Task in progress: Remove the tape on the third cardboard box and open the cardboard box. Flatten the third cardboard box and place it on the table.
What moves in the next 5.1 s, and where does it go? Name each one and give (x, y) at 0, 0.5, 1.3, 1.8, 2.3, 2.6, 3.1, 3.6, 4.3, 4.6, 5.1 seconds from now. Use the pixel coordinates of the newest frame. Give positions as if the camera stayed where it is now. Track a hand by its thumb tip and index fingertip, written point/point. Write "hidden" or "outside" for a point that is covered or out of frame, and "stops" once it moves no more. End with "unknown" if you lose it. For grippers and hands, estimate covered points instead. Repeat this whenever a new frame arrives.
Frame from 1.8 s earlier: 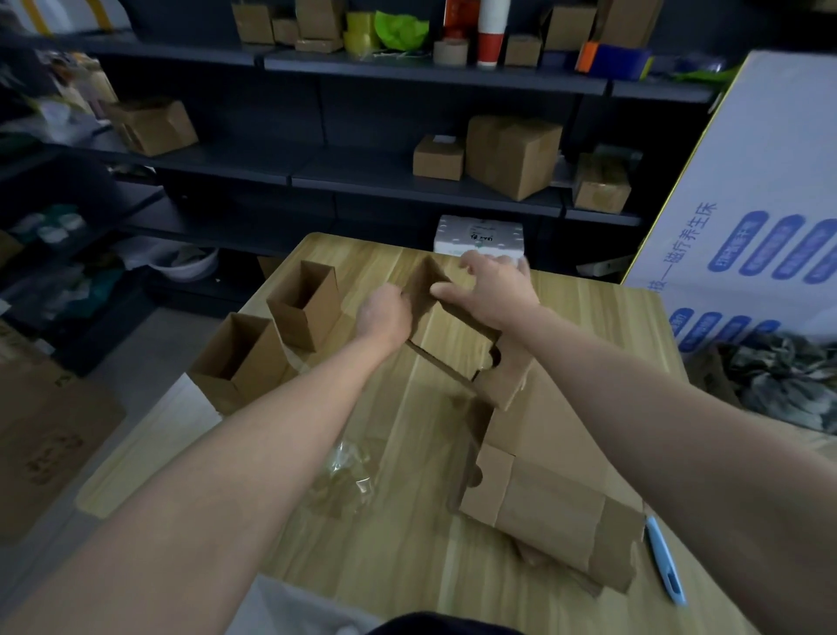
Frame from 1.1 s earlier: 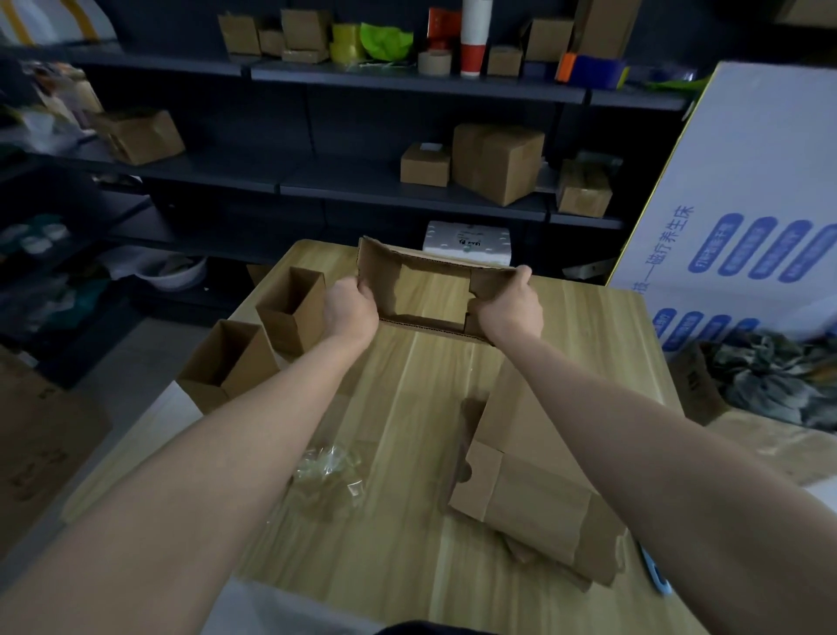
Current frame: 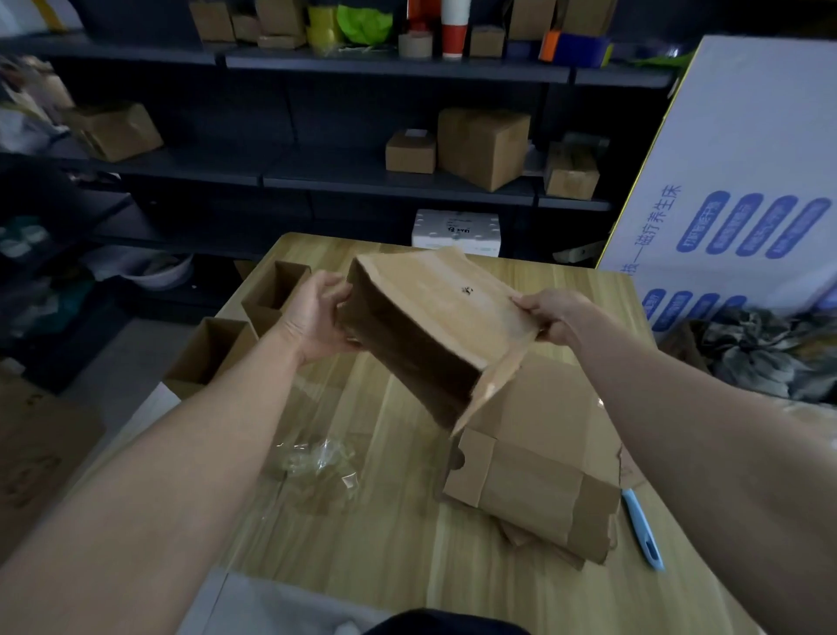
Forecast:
large cardboard box with black mark: (438, 327) (443, 334) (436, 345) (433, 317) (515, 339) (542, 408) (524, 413) (489, 425) stops
small brown cardboard box: (209, 356) (209, 356) (209, 356) (209, 356) (209, 356) (209, 356) (209, 356) (206, 361) (251, 352) (285, 339) (402, 317)
left hand: (350, 277)/(374, 295) (380, 318)/(395, 329) (376, 315)/(378, 331) (354, 341)/(362, 340) (467, 382)/(469, 372) (475, 402)/(417, 374) (481, 409)/(436, 380) (238, 361)/(225, 343) (181, 332)/(196, 332) (230, 300)/(243, 295) (358, 331)/(355, 296)
right hand: (506, 306)/(513, 313) (515, 266)/(505, 280) (508, 263)/(515, 286) (494, 321)/(507, 326) (567, 354)/(573, 357) (600, 396)/(597, 388) (543, 359)/(548, 339) (330, 326)/(332, 302) (243, 320)/(251, 281) (279, 294)/(294, 295) (414, 272)/(420, 277)

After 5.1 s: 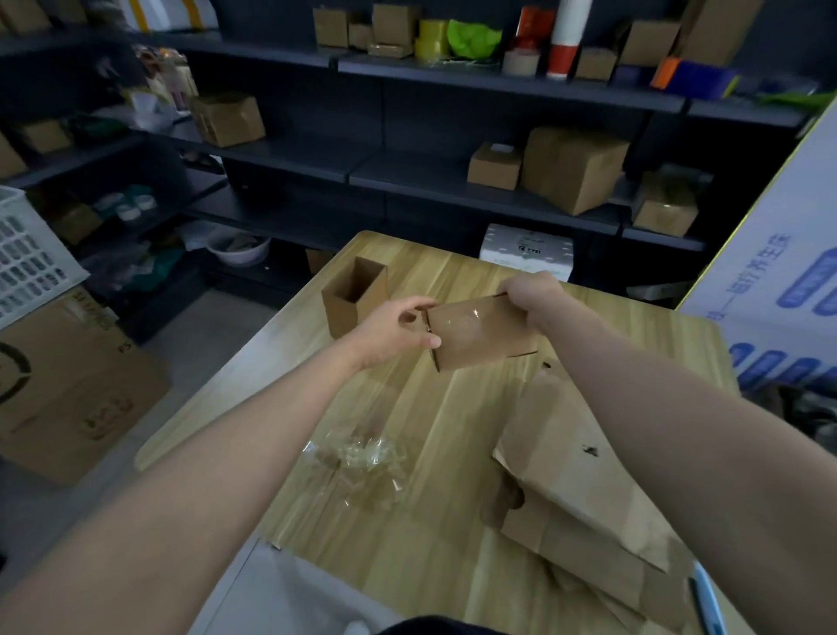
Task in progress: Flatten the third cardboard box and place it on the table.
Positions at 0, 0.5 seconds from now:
left hand: (441, 339)/(440, 304) (458, 314)/(464, 302)

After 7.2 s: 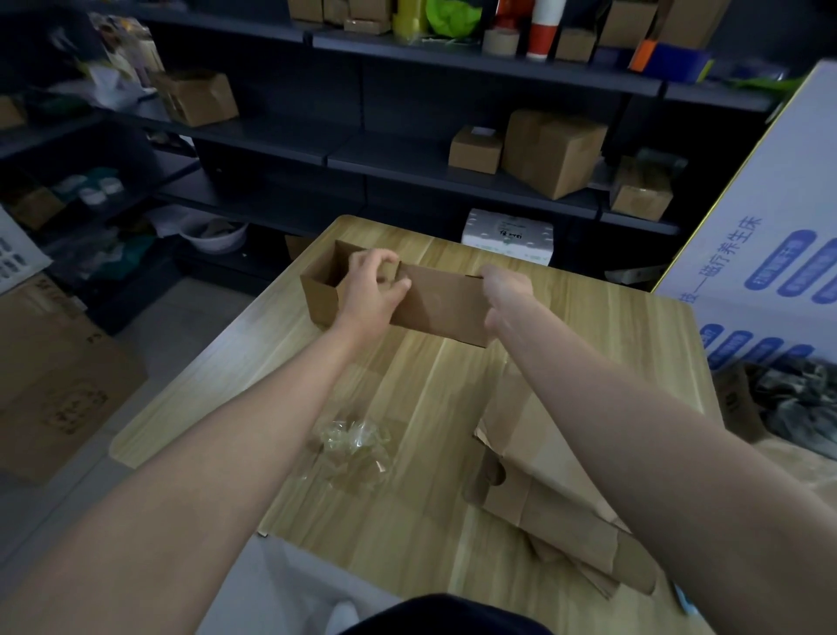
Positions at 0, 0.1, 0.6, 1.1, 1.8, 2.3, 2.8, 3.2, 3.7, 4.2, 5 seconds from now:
small brown cardboard box: (441, 305) (444, 309) (463, 302) (463, 277) (448, 315) (466, 365) (463, 451) (446, 444) (426, 446) (442, 446) (441, 447)
strip of clear tape: hidden hidden hidden (402, 254) (458, 253) (460, 301) (436, 405) (421, 422) (393, 431) (362, 428) (372, 437)
left hand: (405, 278)/(400, 262) (404, 283)/(407, 273) (384, 263)/(384, 258) (422, 274)/(405, 270) (446, 251)/(443, 273) (444, 286)/(435, 295) (414, 394)/(420, 395) (381, 421)/(392, 417) (377, 409)/(377, 411) (382, 404)/(371, 403) (359, 493)/(351, 421)
right hand: (483, 276)/(479, 282) (490, 284)/(485, 287) (507, 298)/(503, 297) (508, 279)/(505, 281) (443, 275)/(484, 239) (465, 355)/(489, 309) (459, 457)/(456, 386) (451, 477)/(444, 402) (425, 437)/(428, 410) (457, 441)/(443, 409) (456, 433)/(452, 410)

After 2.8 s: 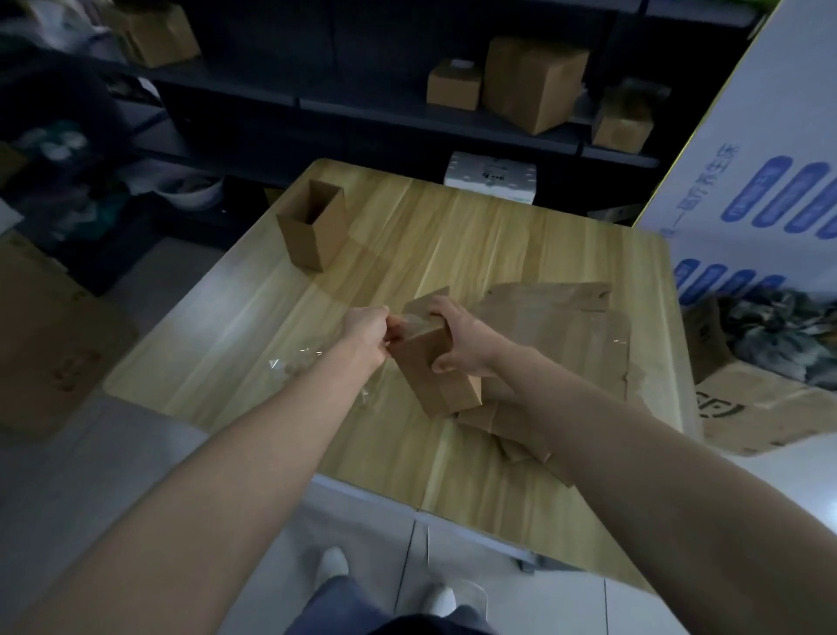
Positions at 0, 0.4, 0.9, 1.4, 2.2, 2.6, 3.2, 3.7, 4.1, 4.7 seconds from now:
small brown cardboard box: (435, 364) (421, 360) (402, 363) (416, 362) (417, 364) (410, 372) (392, 298) (394, 273) (372, 262) (370, 251)
strip of clear tape: (409, 323) (397, 342) (370, 350) (343, 353) (354, 365) hidden hidden hidden hidden hidden
left hand: (389, 314)/(393, 314) (359, 343)/(368, 337) (354, 331)/(354, 332) (360, 329)/(351, 331) (345, 413)/(334, 352) (305, 332)/(311, 335) (380, 291)/(380, 262) (370, 264)/(366, 234) (346, 249)/(340, 225) (308, 240)/(323, 210)
right hand: (432, 368)/(429, 306) (426, 388)/(418, 324) (401, 353)/(404, 331) (430, 355)/(417, 330) (429, 348)/(427, 330) (366, 348)/(426, 299) (417, 259)/(420, 293) (422, 238)/(431, 273) (413, 251)/(398, 273) (393, 231)/(392, 265)

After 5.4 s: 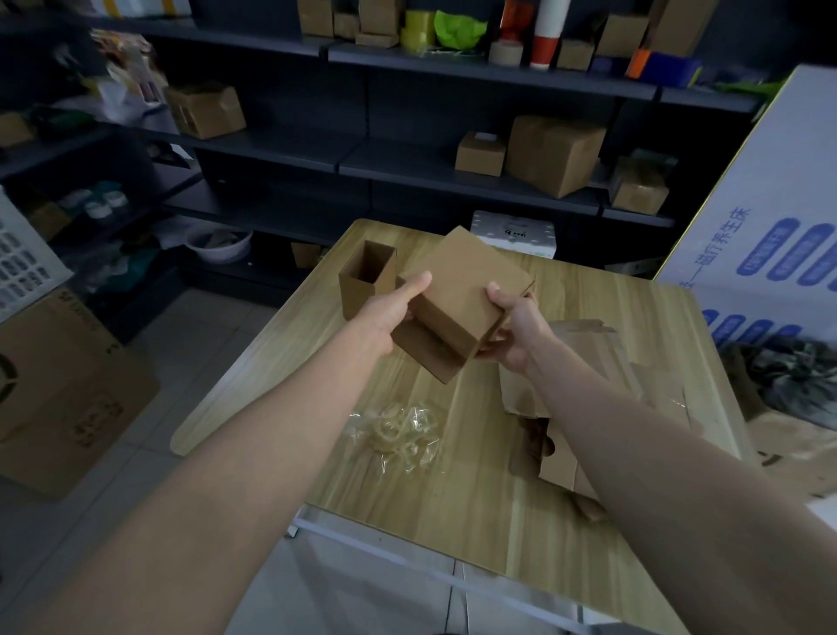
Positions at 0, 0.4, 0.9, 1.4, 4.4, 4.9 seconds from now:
small brown cardboard box: (458, 301) (460, 299) (468, 295) (463, 324) hidden hidden
left hand: (440, 270)/(421, 296) (418, 272)/(424, 296) (413, 296)/(414, 290) (441, 316)/(428, 313) (393, 419)/(406, 420) unknown
right hand: (480, 291)/(500, 291) (486, 295)/(506, 287) (489, 311)/(507, 292) (472, 302)/(506, 300) unknown

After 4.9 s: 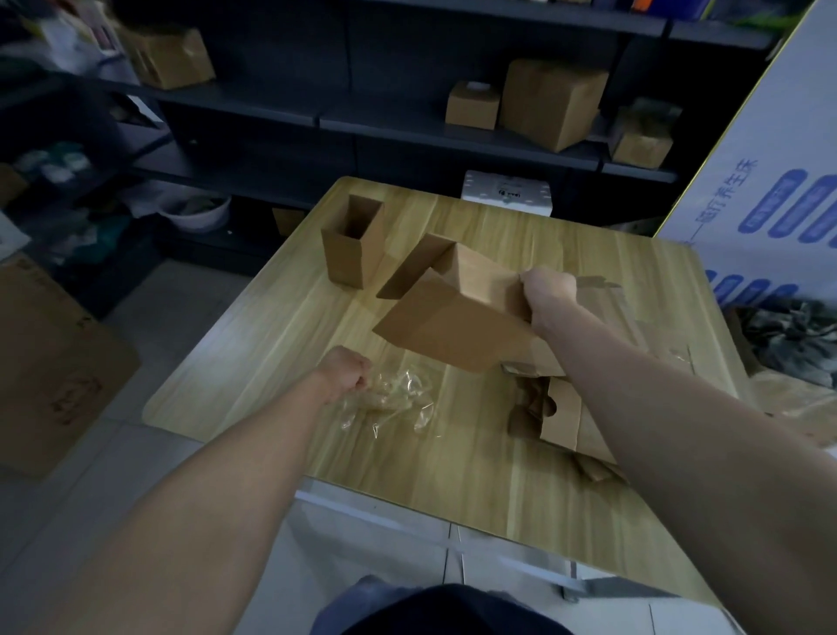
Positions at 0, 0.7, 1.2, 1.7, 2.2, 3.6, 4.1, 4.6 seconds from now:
small brown cardboard box: hidden (451, 297) (456, 253) (422, 234) (460, 227) (559, 297) (534, 288) (428, 302)

